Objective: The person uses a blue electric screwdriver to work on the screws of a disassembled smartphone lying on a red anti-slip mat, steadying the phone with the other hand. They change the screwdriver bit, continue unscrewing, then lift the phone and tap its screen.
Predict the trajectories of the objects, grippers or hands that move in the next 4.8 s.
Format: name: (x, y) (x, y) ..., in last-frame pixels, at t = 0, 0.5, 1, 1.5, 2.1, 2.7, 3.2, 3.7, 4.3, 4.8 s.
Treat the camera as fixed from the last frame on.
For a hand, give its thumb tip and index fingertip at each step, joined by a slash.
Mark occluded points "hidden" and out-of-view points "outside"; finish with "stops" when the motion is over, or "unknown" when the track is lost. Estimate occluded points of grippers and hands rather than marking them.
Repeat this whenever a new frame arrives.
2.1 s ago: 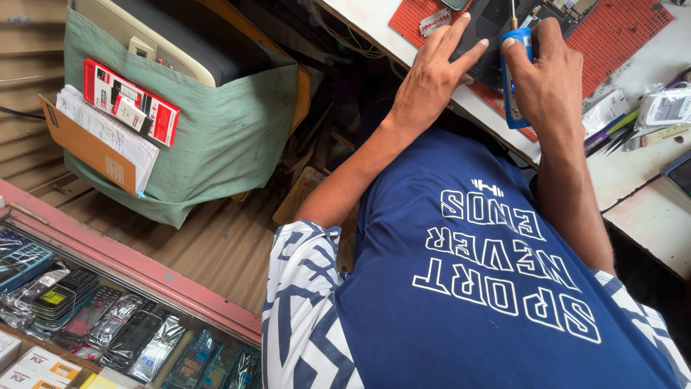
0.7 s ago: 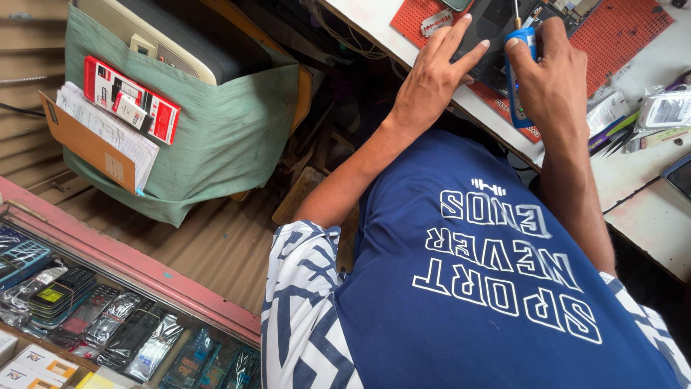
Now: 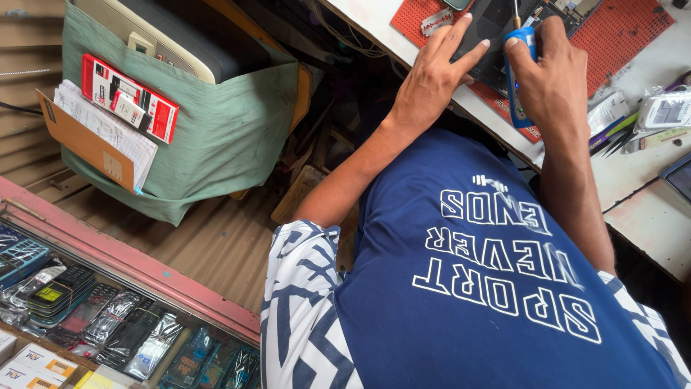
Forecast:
blue electric screwdriver: (518, 75) (515, 79) (520, 72) (522, 69) (496, 132) (494, 159) (495, 160) (496, 160) (590, 98) (629, 16)
left hand: (469, 76)/(488, 43) (469, 77)/(488, 43) (469, 76)/(488, 43) (468, 79)/(487, 42) (502, 73)/(503, 45) (541, 101)/(532, 113) (544, 103)/(541, 103) (549, 104)/(534, 119) (485, 102)/(496, 40) (455, 77)/(479, 44)
right hand: (518, 45)/(531, 49) (513, 48)/(529, 52) (520, 43)/(532, 44) (524, 41)/(537, 42) (522, 103)/(508, 93) (569, 66)/(561, 70) (582, 55)/(569, 62) (660, 67)/(641, 67) (606, 76)/(591, 67) (619, 32)/(649, 8)

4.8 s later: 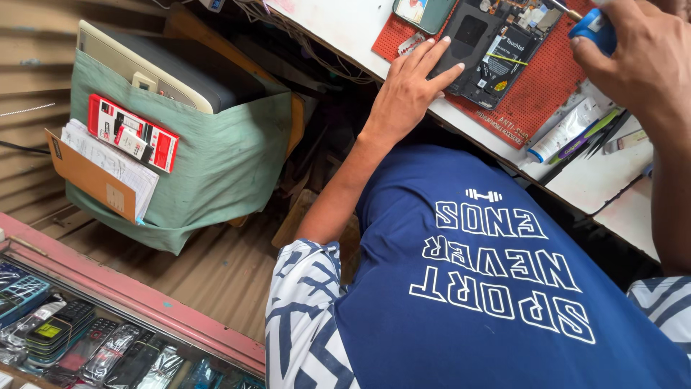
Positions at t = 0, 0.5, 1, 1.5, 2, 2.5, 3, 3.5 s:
blue electric screwdriver: (596, 31) (594, 37) (587, 38) (578, 38) (572, 33) (592, 29) (595, 68) (592, 95)
black inner back frame of phone: (469, 37) (469, 37) (469, 37) (469, 37) (469, 37) (469, 37) (469, 37) (489, 12)
left hand: (441, 95)/(460, 64) (445, 90)/(464, 64) (445, 82)/(465, 65) (445, 80)/(467, 65) (446, 81)/(466, 66) (450, 92)/(464, 63) (480, 69)/(465, 20) (491, 46)/(460, 2)
right hand: (589, 46)/(613, 24) (579, 47)/(608, 31) (572, 47)/(599, 32) (566, 47)/(591, 36) (557, 44)/(587, 33) (584, 47)/(603, 31) (584, 67)/(601, 54) (582, 94)/(602, 83)

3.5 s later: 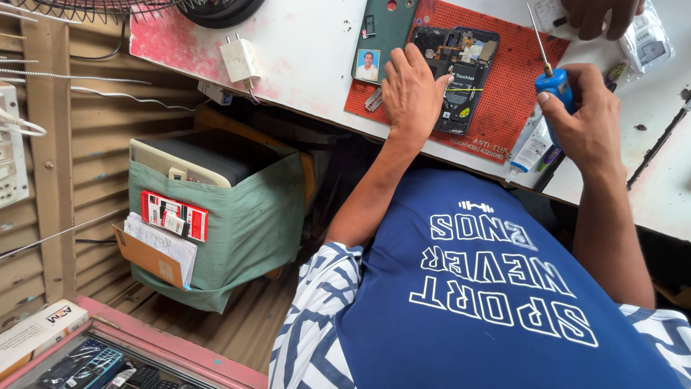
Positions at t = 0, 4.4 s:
blue electric screwdriver: (556, 97) (558, 55)
right hand: (545, 98)/(563, 84) (551, 71)/(564, 54)

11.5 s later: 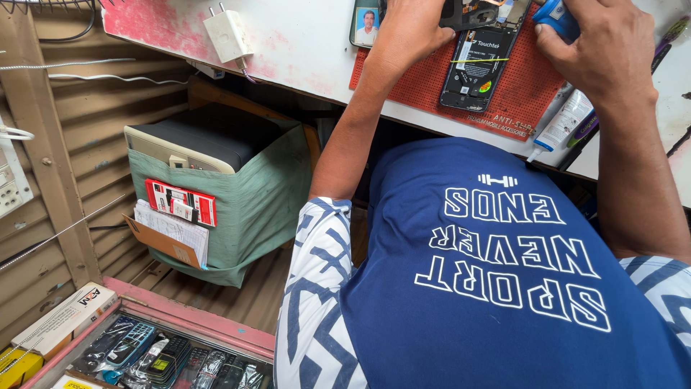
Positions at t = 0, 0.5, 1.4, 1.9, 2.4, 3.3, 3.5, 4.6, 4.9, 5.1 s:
blue electric screwdriver: (559, 18) (586, 9) (490, 160) (502, 172) (496, 171) (491, 156) (487, 142) (506, 155) (515, 146) (522, 141)
black inner back frame of phone: hidden (465, 5) (515, 22) stops
working smartphone in pale green case: hidden hidden hidden hidden outside outside outside (668, 72) (648, 38) (661, 30)
right hand: (558, 39)/(572, 22) (576, 34)/(591, 5) (575, 95)/(568, 84) (608, 92)/(596, 92) (585, 77)/(587, 75) outside outside outside outside outside

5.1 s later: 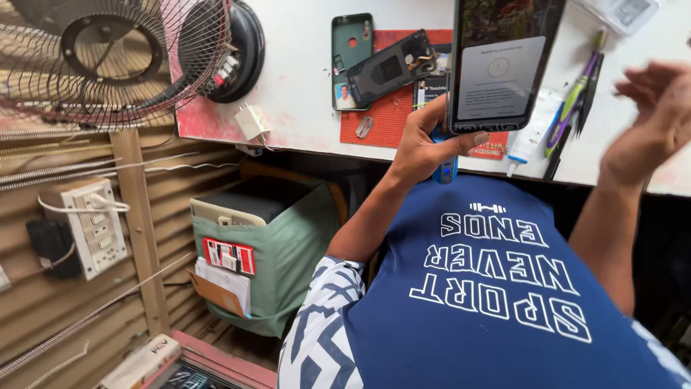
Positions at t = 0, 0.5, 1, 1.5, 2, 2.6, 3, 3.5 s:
blue electric screwdriver: (445, 160) (446, 157) (452, 161) (462, 165) (462, 167) (460, 162) (471, 146) (471, 147)
working smartphone in pale green case: (502, 54) (499, 55) (511, 59) (534, 54) (535, 66) (539, 71) (550, 80) (548, 83)
left hand: (480, 142)/(480, 113) (485, 133)/(483, 107) (492, 139)/(490, 112) (501, 143)/(502, 119) (501, 146)/(506, 111) (504, 150)/(511, 113) (512, 152)/(516, 123) (514, 154)/(519, 120)
right hand: (681, 95)/(644, 79) (677, 106)/(647, 103) (659, 97)/(642, 93) (512, 133)/(566, 81) (525, 137)/(567, 85) (523, 137)/(571, 87) (518, 132)/(573, 93) (532, 142)/(577, 93)

